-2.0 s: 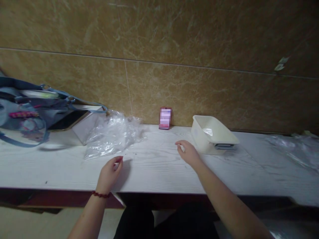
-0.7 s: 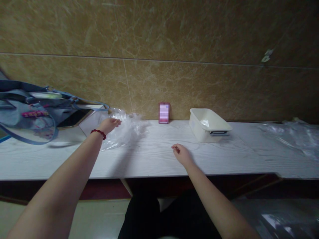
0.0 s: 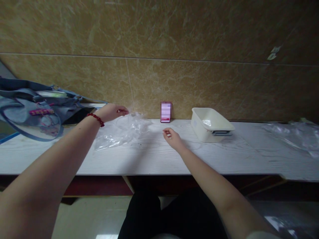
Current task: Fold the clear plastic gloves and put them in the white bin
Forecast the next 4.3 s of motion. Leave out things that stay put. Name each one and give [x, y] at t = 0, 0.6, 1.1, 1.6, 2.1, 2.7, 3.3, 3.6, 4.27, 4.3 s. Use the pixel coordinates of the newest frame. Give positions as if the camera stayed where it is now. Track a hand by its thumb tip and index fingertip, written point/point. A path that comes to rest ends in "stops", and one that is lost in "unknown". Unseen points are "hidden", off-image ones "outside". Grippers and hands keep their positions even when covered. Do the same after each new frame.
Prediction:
clear plastic glove: [128, 125] [135, 123] [157, 137] [166, 139] [169, 140] [173, 141] [173, 141] [171, 143] [168, 144] [168, 143]
left hand: [127, 113]/[127, 114] [132, 104]/[136, 105] [145, 125]/[144, 120] [156, 139]/[148, 132] [164, 152]/[163, 150] [163, 147]/[161, 148] [161, 150]/[160, 153] [166, 139]/[168, 136] [157, 133]/[156, 129] [155, 133]/[155, 130]
right hand: [164, 134]/[163, 132] [149, 133]/[149, 131] [168, 134]/[169, 131] [178, 133]/[179, 129] [180, 130]/[179, 126] [173, 162]/[173, 146] [180, 158]/[177, 150] [174, 139]/[171, 135] [169, 136]/[170, 131] [169, 136]/[170, 131]

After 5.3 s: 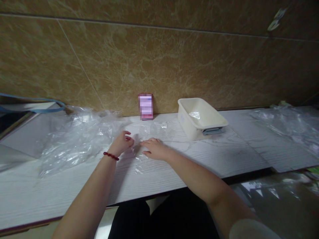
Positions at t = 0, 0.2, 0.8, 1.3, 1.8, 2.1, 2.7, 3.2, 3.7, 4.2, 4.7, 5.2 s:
left hand: [134, 141]/[131, 134] [138, 140]/[134, 131] [144, 142]/[141, 133] [136, 142]/[139, 141] [142, 150]/[143, 143] [142, 152]/[143, 143] [141, 153]/[142, 142] [141, 154]/[142, 141] [139, 158]/[141, 140] [140, 146]/[139, 133] [144, 142]/[144, 134] [146, 140]/[147, 132]
right hand: [143, 152]/[140, 144] [145, 147]/[143, 135] [145, 146]/[142, 134] [151, 145]/[148, 147] [153, 147]/[149, 149] [154, 145]/[150, 147] [155, 142]/[151, 143] [151, 143]/[147, 141] [152, 154]/[152, 141] [171, 135]/[171, 127] [174, 132]/[174, 131] [169, 133]/[168, 128]

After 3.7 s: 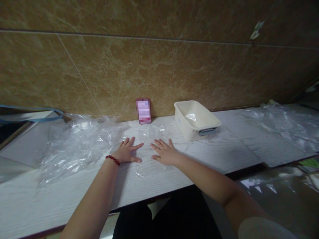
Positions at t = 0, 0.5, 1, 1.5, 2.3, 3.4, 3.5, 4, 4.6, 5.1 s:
clear plastic glove: [150, 150] [152, 150] [153, 150] [154, 149] [159, 147] stops
left hand: [139, 161]/[141, 144] [139, 149]/[138, 137] [143, 145]/[143, 138] [145, 143]/[145, 136] [154, 141]/[154, 140] [155, 141]/[157, 138] [155, 141]/[157, 138] [155, 140]/[158, 137] [167, 151]/[164, 140] [165, 151]/[163, 142]
right hand: [152, 157]/[151, 144] [169, 137]/[169, 130] [172, 134]/[172, 133] [167, 135]/[166, 131] [167, 137]/[163, 135] [165, 142]/[163, 138] [165, 143]/[162, 138] [166, 143]/[163, 138] stops

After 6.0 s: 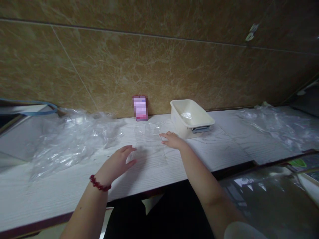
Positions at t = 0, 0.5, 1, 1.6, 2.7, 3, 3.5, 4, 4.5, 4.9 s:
clear plastic glove: [151, 143] [150, 145] [150, 142] [150, 135] [148, 133] [148, 131] [148, 130] [149, 131] stops
left hand: [136, 159]/[136, 150] [132, 171]/[135, 167] [135, 154]/[136, 154] [138, 127]/[137, 128] [139, 126]/[139, 124] [138, 126]/[138, 123] [141, 128]/[140, 123] [148, 134]/[144, 128] [152, 134]/[149, 127] [153, 137]/[151, 129]
right hand: [162, 142]/[159, 135] [162, 142]/[159, 137] [161, 142]/[158, 139] [163, 150]/[157, 140] [156, 126]/[157, 126] [156, 125]/[157, 125] [156, 125]/[157, 125] [156, 126]/[157, 127] [156, 126]/[158, 127] [160, 126]/[158, 126]

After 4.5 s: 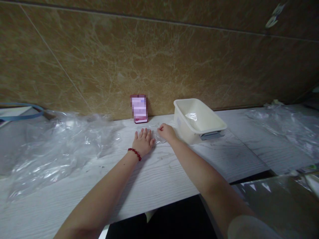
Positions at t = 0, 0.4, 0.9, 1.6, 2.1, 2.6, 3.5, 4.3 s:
left hand: [154, 139]/[150, 131] [154, 142]/[152, 133] [156, 143]/[156, 134] stops
right hand: [158, 129]/[160, 130] [162, 129]/[160, 130] [160, 127]/[156, 129] [159, 138]/[160, 131] [165, 142]/[164, 135] [151, 134]/[150, 130] [153, 134]/[153, 127] [156, 132]/[160, 125]

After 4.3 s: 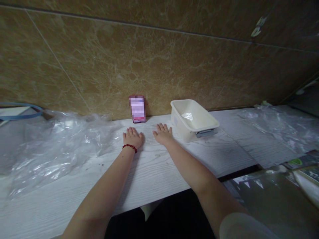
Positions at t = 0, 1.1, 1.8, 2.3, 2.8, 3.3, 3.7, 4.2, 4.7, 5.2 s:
clear plastic glove: [148, 135] [149, 133] [149, 128] [148, 144] [149, 146] [149, 144] [150, 142] [148, 138] [149, 141] [148, 142]
left hand: [141, 133]/[134, 128] [152, 145]/[150, 136] [143, 134]/[147, 133] [142, 139]/[146, 137] [140, 142]/[144, 136] [138, 140]/[139, 137] [141, 140]/[143, 137] [141, 140]/[140, 134] [140, 146]/[141, 137] [139, 150]/[141, 136]
right hand: [154, 131]/[157, 125] [162, 142]/[157, 132] [159, 131]/[159, 121] [156, 133]/[152, 141] [155, 141]/[152, 138] [157, 137]/[158, 135] [158, 134]/[157, 131] [154, 140]/[154, 132] [156, 141]/[156, 133] [157, 137]/[155, 133]

